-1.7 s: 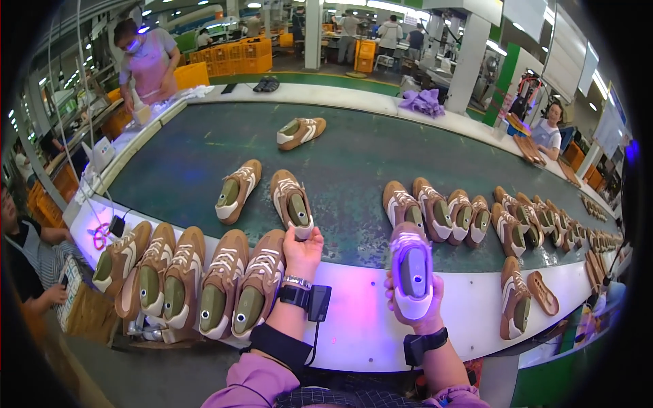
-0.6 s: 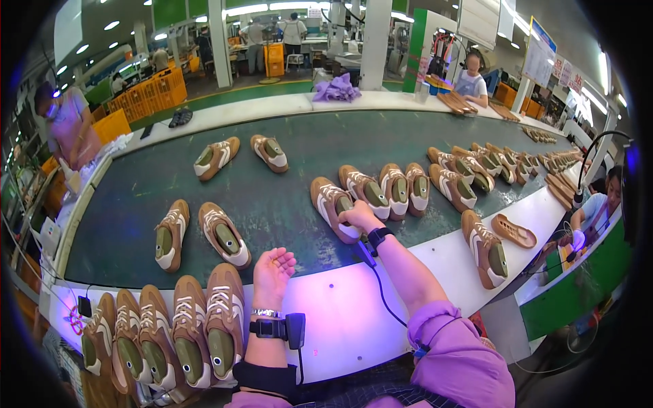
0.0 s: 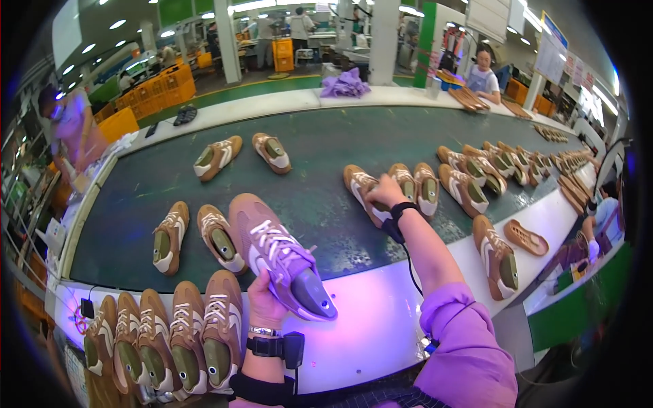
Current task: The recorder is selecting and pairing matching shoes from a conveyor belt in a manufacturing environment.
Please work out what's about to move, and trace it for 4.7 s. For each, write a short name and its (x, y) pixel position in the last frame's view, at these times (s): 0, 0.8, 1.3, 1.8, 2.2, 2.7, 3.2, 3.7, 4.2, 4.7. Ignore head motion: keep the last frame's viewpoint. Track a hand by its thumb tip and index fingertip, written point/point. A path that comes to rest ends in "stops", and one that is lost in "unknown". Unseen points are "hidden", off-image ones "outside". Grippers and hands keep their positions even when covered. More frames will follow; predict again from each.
brown sneaker with white stripes: (281, 257) (296, 272) (308, 272) (307, 271) (318, 281) (298, 261) (297, 260) (299, 260) (302, 259) (301, 293)
brown sneaker with white stripes: (366, 196) (349, 251) (354, 253) (373, 242) (379, 265) (403, 245) (402, 246) (402, 247) (403, 248) (439, 268)
left hand: (258, 268)/(283, 249) (281, 303)/(304, 264) (286, 278)/(308, 259) (287, 275)/(303, 257) (287, 269)/(314, 253) (274, 263)/(284, 249) (276, 262)/(286, 250) (279, 263)/(289, 252) (280, 262)/(289, 251) (271, 287)/(303, 271)
right hand: (368, 197)/(380, 187) (370, 277)/(353, 242) (381, 286)/(347, 263) (387, 264)/(368, 244) (401, 271)/(373, 256) (416, 242)/(398, 235) (413, 242)/(393, 239) (413, 243)/(393, 240) (413, 243)/(393, 240) (452, 255)/(431, 240)

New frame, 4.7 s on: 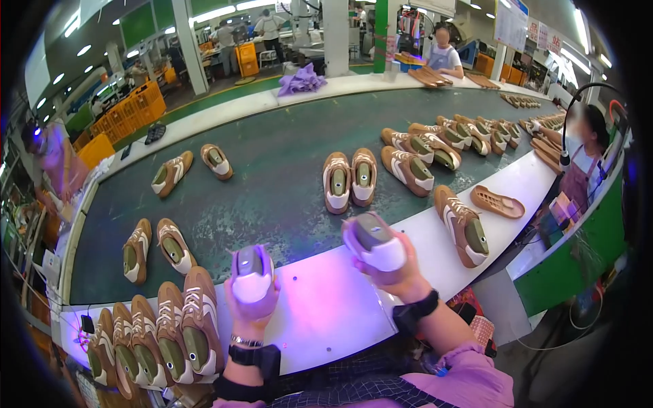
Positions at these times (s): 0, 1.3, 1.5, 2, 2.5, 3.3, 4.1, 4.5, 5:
brown sneaker with white stripes: (373, 243) (431, 239) (431, 239) (399, 262) (381, 267) (361, 220) (357, 231) stops
brown sneaker with white stripes: (337, 182) (302, 218) (274, 249) (289, 262) (298, 265) (295, 241) (307, 239) stops
left hand: (230, 276)/(257, 259) (280, 245)/(300, 242) (251, 254)/(281, 236) (280, 300)/(303, 252) (285, 300)/(311, 260) (276, 243)/(296, 228) (315, 270)/(302, 234) (315, 274)/(301, 236) (313, 276)/(302, 237)
right hand: (393, 229)/(368, 217) (324, 222)/(321, 224) (381, 248)/(384, 229) (408, 276)/(409, 254) (401, 272)/(384, 260) (381, 215)/(360, 212) (377, 263)/(355, 226) stops

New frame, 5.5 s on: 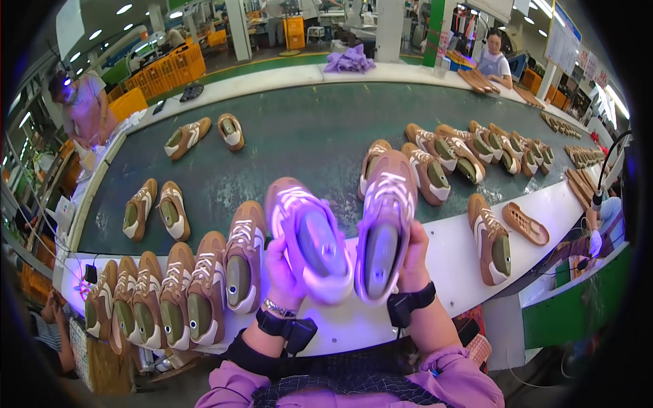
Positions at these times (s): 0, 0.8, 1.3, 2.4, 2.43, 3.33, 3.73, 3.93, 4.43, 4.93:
brown sneaker with white stripes: (386, 226) (399, 214) (397, 215) (397, 218) (397, 217) (406, 217) (421, 220) (428, 225) (430, 229) (437, 233)
brown sneaker with white stripes: (308, 240) (284, 224) (285, 223) (286, 223) (285, 222) (280, 225) (299, 222) (301, 227) (298, 233) (296, 238)
left hand: (283, 235)/(316, 217) (271, 227)/(278, 212) (269, 224)/(278, 211) (271, 225)/(280, 212) (271, 225)/(280, 212) (278, 229)/(281, 212) (288, 227)/(300, 213) (289, 237)/(302, 219) (286, 247)/(298, 225) (295, 252)/(297, 226)
right hand: (407, 219)/(378, 211) (421, 213)/(407, 200) (417, 213)/(404, 201) (418, 216)/(402, 203) (417, 216)/(401, 203) (422, 215)/(409, 204) (446, 217)/(423, 206) (455, 226)/(432, 213) (456, 230)/(432, 216) (460, 237)/(442, 221)

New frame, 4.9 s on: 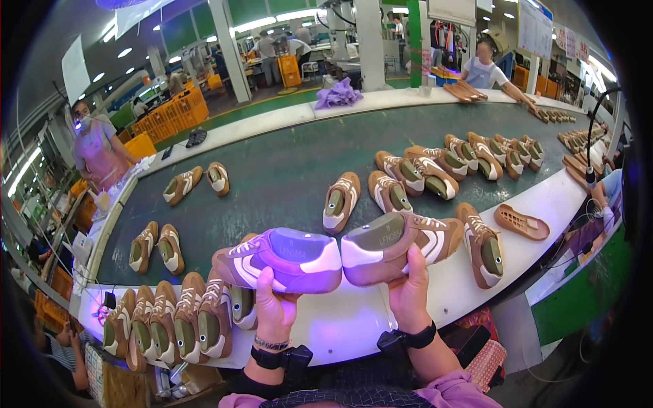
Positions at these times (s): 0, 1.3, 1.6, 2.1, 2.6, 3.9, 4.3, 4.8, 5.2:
brown sneaker with white stripes: (244, 300) (244, 300) (244, 300) (244, 300) (244, 300) (244, 300) (244, 300) (244, 300) (269, 280)
brown sneaker with white stripes: (400, 247) (411, 251) (423, 251) (419, 264) (400, 272) (278, 153) stops
brown sneaker with white stripes: (280, 261) (301, 260) (291, 263) (322, 277) (211, 197) (223, 218) stops
brown sneaker with white stripes: (341, 202) (341, 202) (341, 202) (341, 202) (341, 202) (345, 201) (314, 246) (345, 277) (365, 266)
left hand: (268, 269)/(273, 250) (284, 263)/(294, 246) (287, 268)/(288, 249) (302, 278)/(309, 261) (214, 222)/(245, 211) (307, 252)/(310, 251) (296, 247)/(300, 231) (299, 276)/(299, 252) (278, 234)/(274, 247)
right hand: (416, 248)/(402, 235) (430, 253)/(413, 241) (435, 256)/(425, 239) (443, 263)/(423, 251) (423, 262)/(391, 262) (336, 203)/(349, 199) (339, 277)/(340, 243) (360, 300)/(329, 272) (375, 292)/(347, 264)

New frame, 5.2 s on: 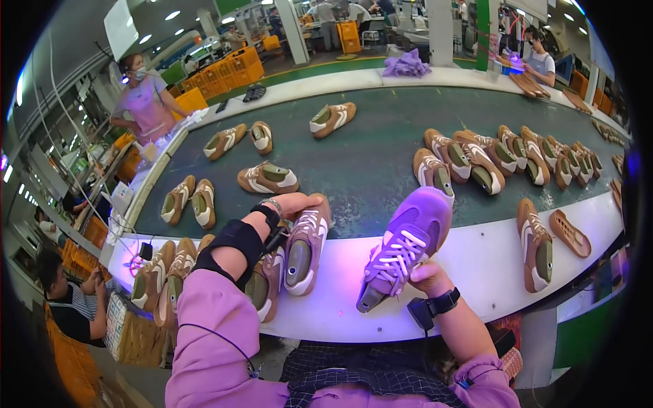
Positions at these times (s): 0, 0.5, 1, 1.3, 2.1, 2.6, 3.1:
brown sneaker with white stripes: (307, 245) (363, 250) (371, 247) (369, 231) (360, 222) stops
brown sneaker with white stripes: (406, 247) (424, 233) (425, 230) (439, 238) (448, 221) (452, 220) (455, 221)
left hand: (323, 199)/(317, 212) (371, 256)/(353, 224) (373, 239)/(377, 238) (344, 259)/(373, 230) (334, 217)/(351, 206) (340, 219)/(351, 211) (341, 220)/(354, 213)
right hand: (411, 276)/(389, 242) (434, 256)/(411, 225) (438, 249)/(415, 221) (453, 268)/(423, 232) (466, 215)/(453, 203) (469, 217)/(455, 208) (470, 219)/(455, 212)

